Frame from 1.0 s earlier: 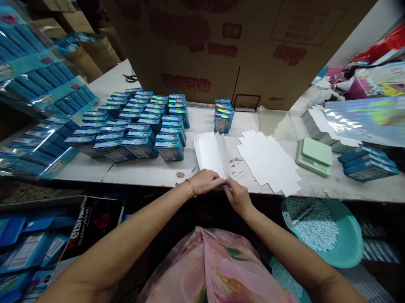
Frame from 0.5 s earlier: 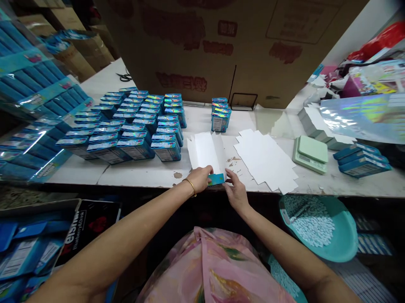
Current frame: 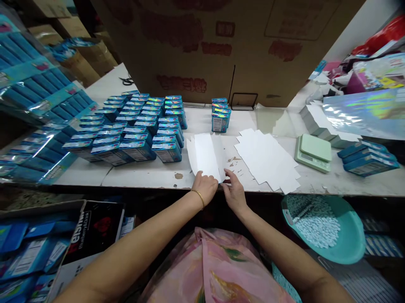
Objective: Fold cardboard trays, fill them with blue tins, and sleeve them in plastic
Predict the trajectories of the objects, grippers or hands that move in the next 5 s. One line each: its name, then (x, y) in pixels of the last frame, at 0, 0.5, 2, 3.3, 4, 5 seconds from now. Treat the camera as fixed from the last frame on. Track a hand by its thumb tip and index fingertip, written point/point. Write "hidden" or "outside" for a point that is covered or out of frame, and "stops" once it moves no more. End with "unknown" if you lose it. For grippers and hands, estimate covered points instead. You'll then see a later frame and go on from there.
blue and white cardboard tray: (206, 157) (217, 166) (210, 195) (209, 200) (204, 166) (210, 163)
left hand: (214, 186)/(214, 186) (216, 186)/(212, 182) (197, 169)/(200, 171) (204, 164)/(199, 169) (206, 194)/(207, 178) (202, 178)/(197, 172)
right hand: (224, 183)/(224, 169) (229, 156)/(232, 142) (220, 166)/(217, 168) (209, 160)/(212, 168) unknown

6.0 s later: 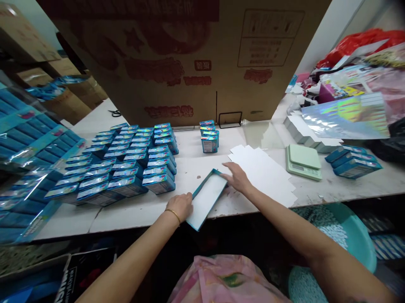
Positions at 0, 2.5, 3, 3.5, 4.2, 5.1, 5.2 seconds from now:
blue and white cardboard tray: (207, 199) (220, 205) (220, 205) (220, 205) (220, 205) (220, 195) (216, 192)
row of four blue tins: (209, 136) (217, 176) (212, 173) (215, 177) stops
pair of blue tins: (158, 180) (158, 180) (158, 180) (153, 178) (154, 205) (224, 202) (220, 201)
right hand: (222, 177)/(220, 171) (229, 163)/(220, 158) (205, 203)/(200, 172) (156, 190)/(161, 167) (167, 215)/(165, 188) (230, 216)/(226, 190) (223, 218)/(216, 194)

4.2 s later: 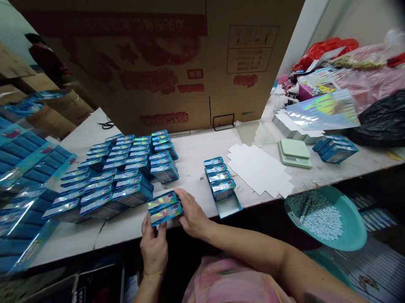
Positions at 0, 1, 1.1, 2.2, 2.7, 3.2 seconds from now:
blue and white cardboard tray: (227, 202) (226, 191) (222, 189) hidden (226, 180) (224, 186)
row of four blue tins: (219, 178) (219, 178) (219, 178) hidden (221, 166) (220, 171)
pair of blue tins: (165, 208) (233, 197) (230, 196) hidden (233, 187) (233, 193)
clear plastic sleeve: hidden hidden hidden (253, 132) (250, 130) (215, 160)
left hand: (163, 220)/(153, 208) (223, 213)/(219, 199) (222, 213)/(218, 199) unknown
right hand: (180, 215)/(175, 189) (239, 208)/(232, 183) (232, 211)/(224, 189) (251, 140)/(252, 140) (256, 130)/(254, 134) (215, 166)/(221, 167)

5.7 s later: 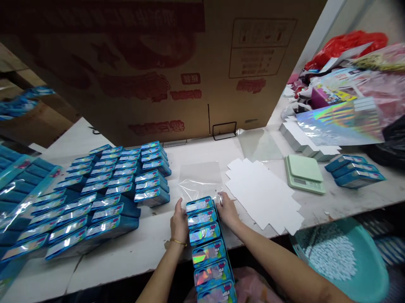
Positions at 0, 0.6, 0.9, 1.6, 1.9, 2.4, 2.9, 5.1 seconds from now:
blue and white cardboard tray: (209, 251) (209, 251) (209, 251) (209, 251) (209, 251) (209, 251) (209, 251) (203, 222)
row of four blue tins: (204, 231) (204, 231) (204, 231) (204, 231) (204, 231) (204, 231) (204, 231) (203, 201)
pair of blue tins: (215, 284) (215, 284) (215, 284) (215, 284) (215, 284) (215, 284) (215, 284) (203, 241)
clear plastic sleeve: (200, 182) (199, 183) (201, 184) (203, 190) (205, 183) (208, 187) (208, 182) (202, 209)
left hand: (186, 209)/(182, 198) (192, 206)/(195, 205) (192, 197)/(192, 197) (194, 219)/(196, 219) (193, 213)/(193, 217) (197, 228)/(197, 225) (197, 224)/(197, 222) (187, 245)/(189, 235)
right hand: (219, 204)/(218, 194) (222, 197)/(220, 199) (221, 193)/(218, 192) (224, 214)/(220, 213) (224, 205)/(224, 207) (226, 216)/(228, 220) (226, 209)/(227, 211) (210, 258)/(205, 262)

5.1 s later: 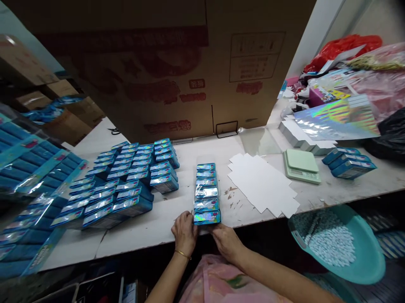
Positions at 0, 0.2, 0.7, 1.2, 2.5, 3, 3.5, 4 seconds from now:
blue and white cardboard tray: (207, 199) (205, 197) (197, 194) (197, 195) (196, 200) (196, 198) (194, 194) (202, 195)
row of four blue tins: (206, 182) (204, 181) (193, 181) (193, 181) (196, 185) (196, 184) (193, 181) (198, 181)
pair of blue tins: (207, 211) (206, 210) (203, 204) (201, 207) (197, 214) (197, 211) (194, 207) (200, 209)
clear plastic sleeve: (206, 192) (204, 191) (196, 189) (196, 190) (196, 196) (196, 195) (193, 191) (199, 191)
left hand: (193, 223)/(195, 216) (194, 222)/(195, 215) (195, 219)/(196, 214) (191, 221)/(194, 214) (181, 218)/(181, 215) (186, 226)/(187, 224) (187, 229)/(187, 230) (188, 216)/(189, 219)
right hand: (213, 233)/(209, 237) (215, 230)/(213, 237) (214, 218)/(208, 221) (216, 219)/(212, 205) (224, 219)/(218, 219) (204, 233)/(200, 238) (205, 209)/(201, 212) (200, 159)/(204, 159)

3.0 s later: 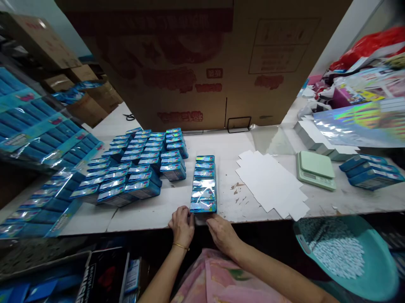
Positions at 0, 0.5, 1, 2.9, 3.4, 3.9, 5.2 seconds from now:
white cardboard tray blank: hidden hidden hidden (261, 180) (268, 180) (277, 182) (218, 190)
left hand: (191, 214)/(192, 212) (192, 217)/(192, 218) (196, 204)/(196, 207) unknown
right hand: (208, 223)/(204, 227) (213, 200)/(209, 202) (211, 151)/(214, 152) (258, 177)/(260, 174) (252, 202)/(259, 179) (267, 190)/(266, 194) (233, 220)/(225, 217)

